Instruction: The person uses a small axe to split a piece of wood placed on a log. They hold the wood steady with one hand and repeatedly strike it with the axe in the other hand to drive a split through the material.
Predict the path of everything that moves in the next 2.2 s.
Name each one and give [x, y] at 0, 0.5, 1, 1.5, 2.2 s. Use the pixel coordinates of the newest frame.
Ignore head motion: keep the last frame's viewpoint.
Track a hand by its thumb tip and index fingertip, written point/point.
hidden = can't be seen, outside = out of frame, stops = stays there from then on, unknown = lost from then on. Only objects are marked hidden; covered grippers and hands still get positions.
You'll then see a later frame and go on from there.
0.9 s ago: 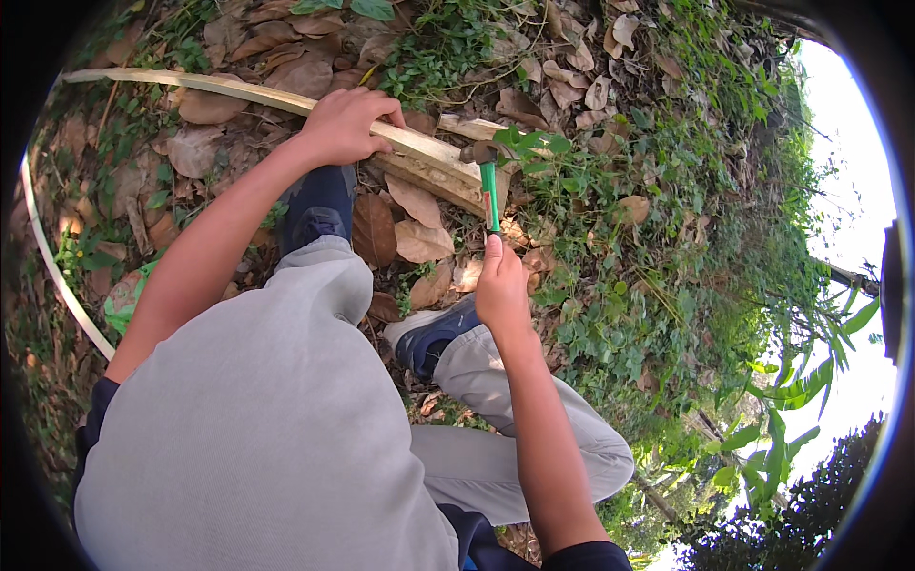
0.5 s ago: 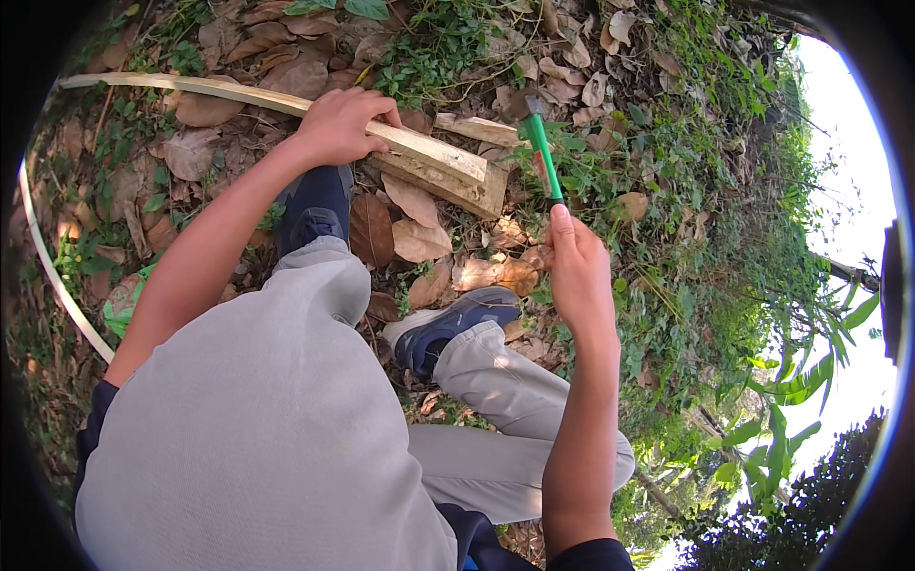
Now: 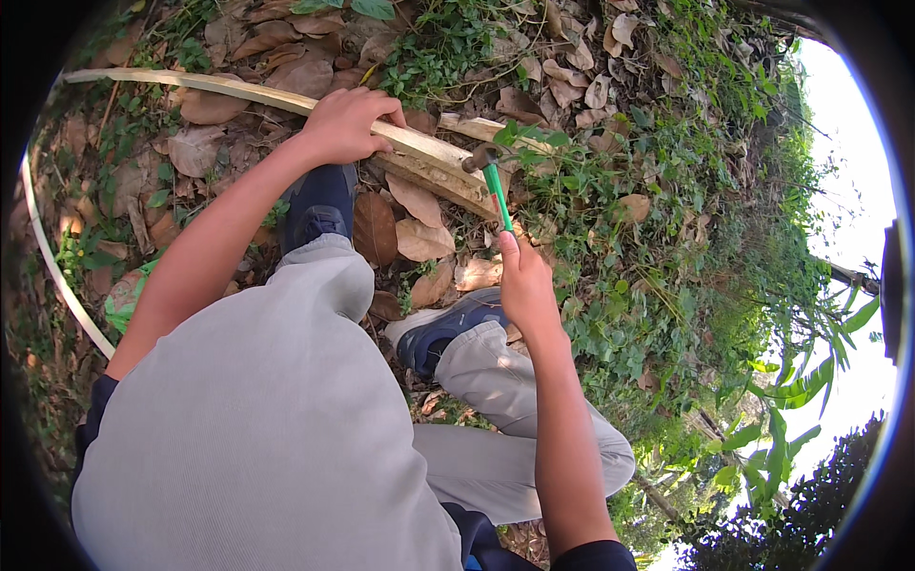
green-handled claw hammer: [495, 187] [640, 131] [493, 165] [465, 194] [472, 188]
right hand: [505, 232]/[504, 257] [591, 201]/[563, 222] [510, 221]/[508, 260] [472, 244]/[460, 266] [480, 236]/[476, 257]

